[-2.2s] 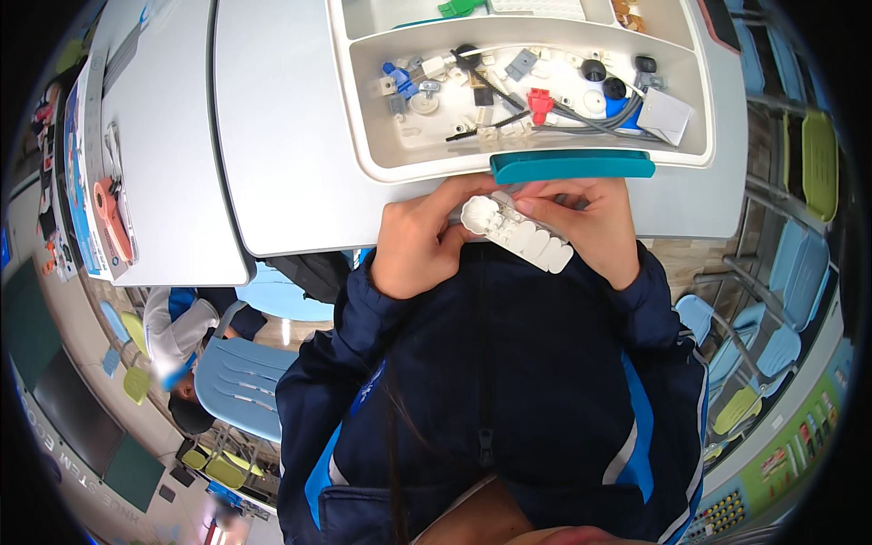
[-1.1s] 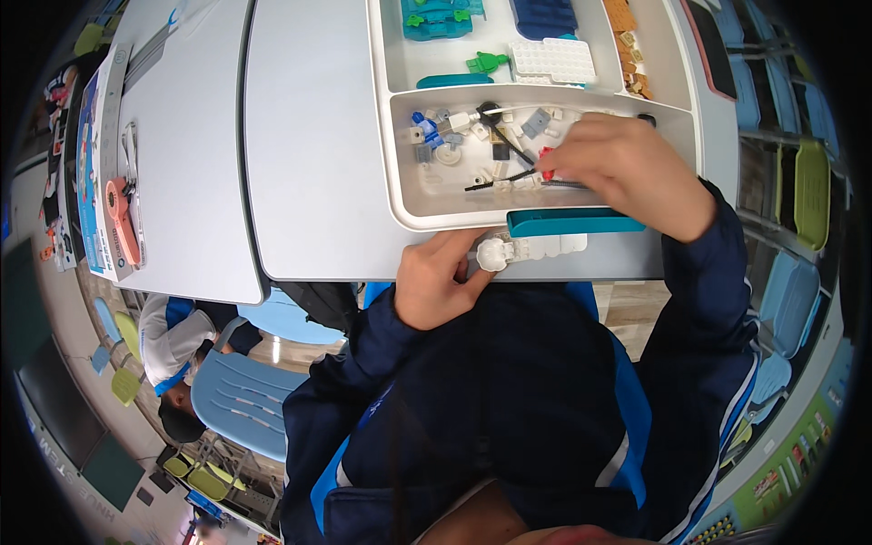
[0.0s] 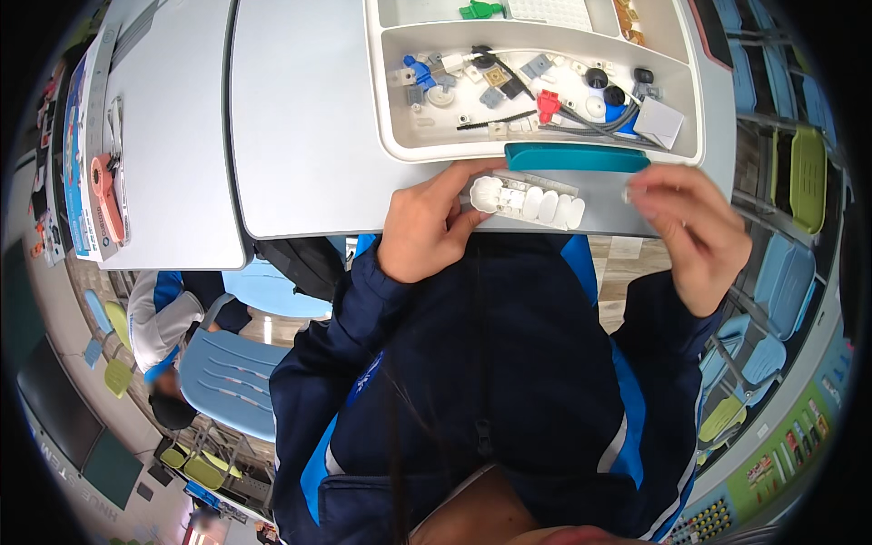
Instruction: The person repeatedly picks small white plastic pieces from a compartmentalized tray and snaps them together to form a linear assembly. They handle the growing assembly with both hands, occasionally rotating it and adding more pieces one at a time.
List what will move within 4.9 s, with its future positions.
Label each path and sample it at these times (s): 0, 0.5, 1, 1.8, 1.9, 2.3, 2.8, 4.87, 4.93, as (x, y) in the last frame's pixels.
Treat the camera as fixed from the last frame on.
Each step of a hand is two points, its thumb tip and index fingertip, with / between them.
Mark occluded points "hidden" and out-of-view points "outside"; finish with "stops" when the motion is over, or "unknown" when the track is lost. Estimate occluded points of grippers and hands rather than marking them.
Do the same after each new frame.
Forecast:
white brick assembly: (527, 202) (528, 190) (528, 185) (530, 195) (528, 197) (533, 205) (534, 213) (508, 237) (508, 237)
small white box: (659, 123) (659, 123) (659, 123) (659, 123) (659, 123) hidden hidden (651, 81) (644, 76)
small white plastic piece: (628, 196) (524, 228) (511, 212) hidden hidden hidden hidden hidden hidden
left hand: (476, 218)/(494, 162) (500, 229)/(494, 173) (501, 221)/(498, 173) (499, 227)/(504, 171) (498, 229)/(503, 172) (508, 240)/(500, 182) (501, 238)/(495, 189) (485, 244)/(475, 212) (483, 245)/(472, 213)
right hand: (649, 210)/(637, 194) (536, 232)/(534, 220) (517, 215)/(521, 206) (559, 225)/(560, 220) (589, 186)/(584, 171) (532, 87)/(473, 56) (592, 118)/(556, 105) (674, 95)/(666, 55) (670, 88)/(659, 51)

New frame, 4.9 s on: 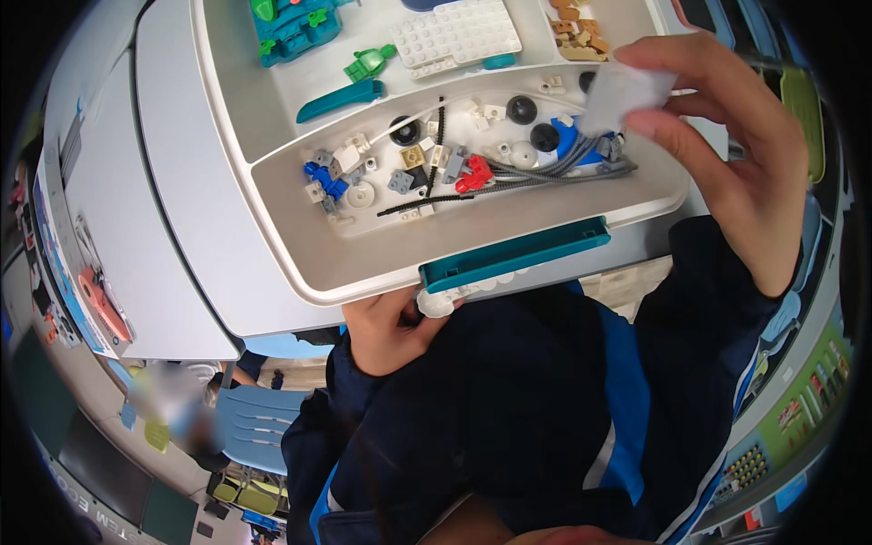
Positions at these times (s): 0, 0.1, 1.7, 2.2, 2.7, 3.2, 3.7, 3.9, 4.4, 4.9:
white brick assembly: (473, 290) (473, 290) (488, 282) (488, 271) (475, 272) (481, 271) (481, 283) (476, 281) stops
small white box: (624, 98) (615, 94) (495, 107) stops
left hand: (451, 300)/(434, 272) (449, 300)/(431, 273) (451, 299)/(441, 259) (442, 301)/(437, 253) (442, 287)/(429, 243) (439, 291)/(436, 239) (420, 290)/(443, 242) (425, 286)/(443, 239) (429, 291)/(431, 243) (431, 287)/(432, 237)
right hand: (657, 123)/(644, 66) (651, 116)/(633, 63) (504, 213)/(465, 206) (518, 219)/(478, 193) (534, 256)/(502, 242) (532, 253)/(488, 243) (535, 265)/(501, 252) (550, 269)/(490, 256) (598, 84)/(579, 68) (443, 183)/(390, 173)

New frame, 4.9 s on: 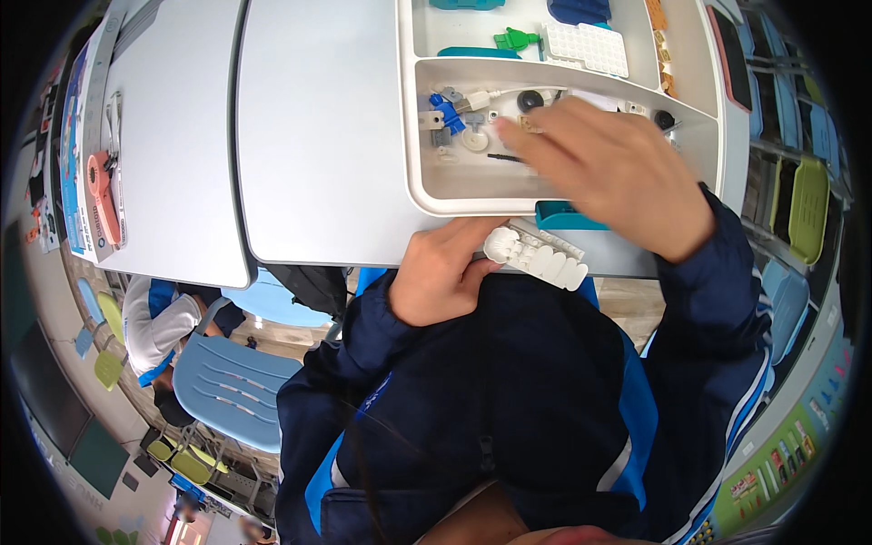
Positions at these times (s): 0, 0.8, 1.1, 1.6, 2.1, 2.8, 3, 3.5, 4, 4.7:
white brick assembly: (535, 255) (553, 245) (545, 240) (546, 237) (548, 236) (544, 236) (545, 237) (533, 244) (529, 248) (524, 260)
small white plastic piece: hidden (644, 211) (588, 305) (554, 265) (546, 254) hidden hidden hidden hidden hidden
left hand: (485, 262)/(511, 209) (510, 266)/(518, 208) (513, 268)/(515, 207) (514, 265)/(519, 207) (514, 265)/(523, 209) (511, 263)/(529, 216) (511, 262)/(529, 214) (494, 265)/(512, 200) (519, 265)/(504, 219) (511, 273)/(501, 221)
right hand: (556, 155)/(521, 130) (652, 220)/(651, 199) (585, 318)/(599, 303) (556, 270)/(559, 257) (549, 258)/(559, 249) (550, 248)/(559, 242) (551, 246)/(557, 250) (613, 296)/(614, 285) (597, 145)/(563, 122) (712, 159)/(683, 133)

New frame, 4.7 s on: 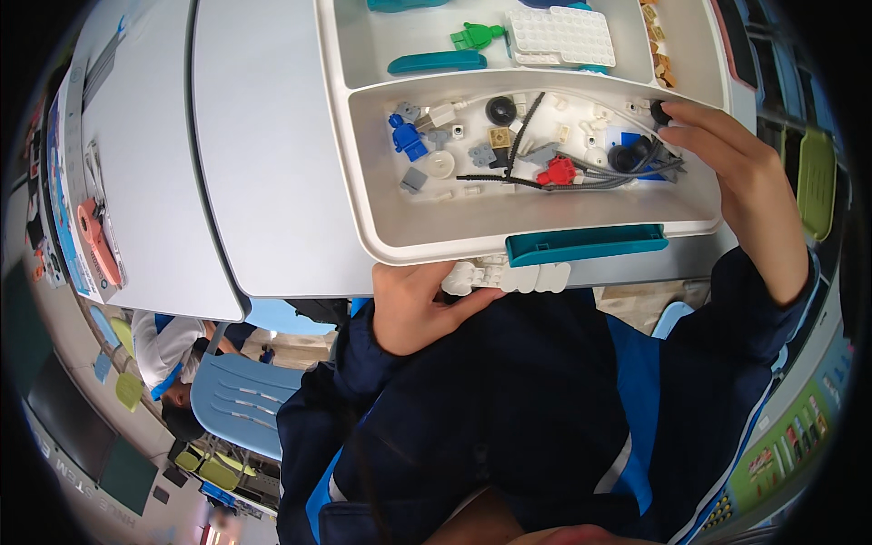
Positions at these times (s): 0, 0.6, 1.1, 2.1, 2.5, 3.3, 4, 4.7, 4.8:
white brick assembly: (507, 277) (504, 282) (504, 272) (510, 252) (498, 274) (498, 273) (508, 274) (510, 270) (511, 266)
small white plastic piece: hidden hidden hidden hidden hidden hidden hidden (552, 163) (628, 261)
left hand: (496, 288)/(479, 237) (492, 297)/(468, 246) (495, 288)/(476, 236) (484, 279)/(476, 225) (465, 284)/(481, 232) (460, 274)/(481, 227) (478, 292)/(480, 236) (482, 291)/(473, 238) (487, 293)/(477, 239)
right hand: (716, 152)/(681, 125) (680, 152)/(666, 119) (649, 125)/(628, 107) (564, 286)/(572, 261) (564, 253)/(539, 251) (549, 261)/(528, 256) (533, 141)/(504, 120) (582, 164)/(576, 142) (627, 273)/(633, 260)

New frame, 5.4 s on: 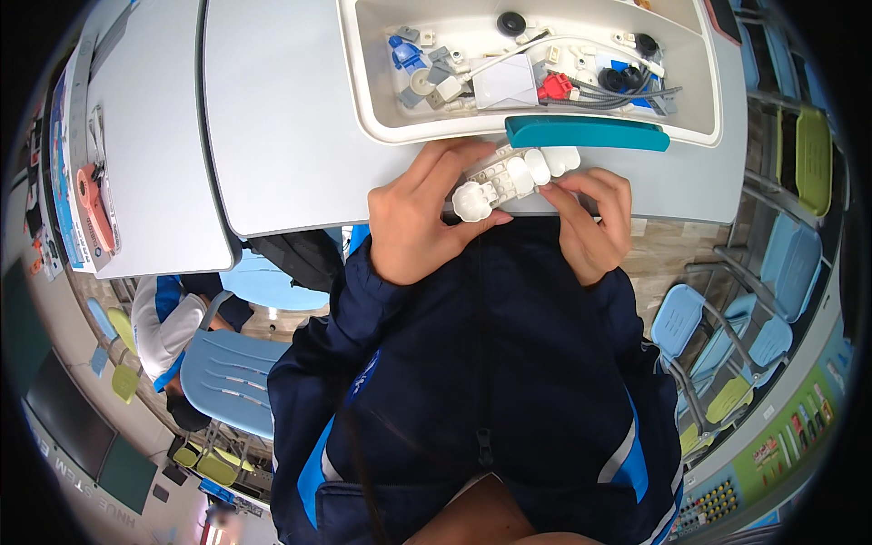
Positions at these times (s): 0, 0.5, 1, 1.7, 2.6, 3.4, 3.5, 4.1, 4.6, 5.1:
white brick assembly: (515, 177) (513, 177) (510, 188) (513, 194) (513, 198) (504, 198) (503, 200) (500, 201) (504, 198) (514, 193)
white USB cable: (559, 38) (559, 38) (559, 38) hidden (601, 102) (553, 17) (557, 10) (511, 9) stops
small white plastic piece: hidden hidden hidden hidden (610, 98) (579, 11) (592, 5) outside (718, 107) hidden
left hand: (506, 216)/(487, 146) (503, 215)/(486, 152) (482, 217)/(487, 150) (496, 220)/(484, 160) (498, 217)/(482, 162) (490, 220)/(473, 162) (491, 226)/(467, 162) (486, 221)/(462, 168) (487, 225)/(464, 159) (471, 227)/(472, 154)
right hand: (557, 198)/(548, 178) (554, 207)/(545, 177) (608, 147)/(575, 99) (467, 50)/(454, 40) (647, 105)/(634, 100) (606, 21)/(591, 23) (615, 16)/(600, 21) (589, 38)/(587, 30) (734, 136)/(728, 113) (536, 74)/(548, 59)

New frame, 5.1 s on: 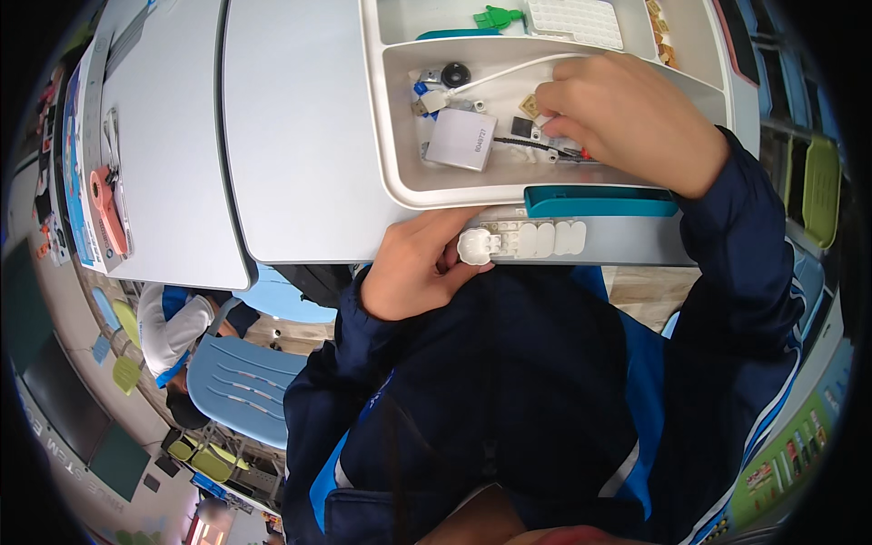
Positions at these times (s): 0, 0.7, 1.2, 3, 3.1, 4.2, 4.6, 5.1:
white brick assembly: (522, 240) (528, 219) (528, 219) (553, 228) (553, 230) (556, 220) stops
left hand: (479, 267)/(484, 199) (485, 260)/(477, 200) (486, 251)/(475, 199) (515, 259)/(510, 216) (517, 259)/(512, 216) (520, 251)/(518, 211) (518, 250)/(517, 209) (512, 252)/(512, 211)
right hand: (552, 125)/(565, 109) (580, 127)/(582, 109) (546, 128)/(554, 111) (558, 260)/(559, 248) (560, 260)/(562, 249) (542, 241)/(556, 238) (539, 248)/(546, 242) (539, 254)/(540, 250)

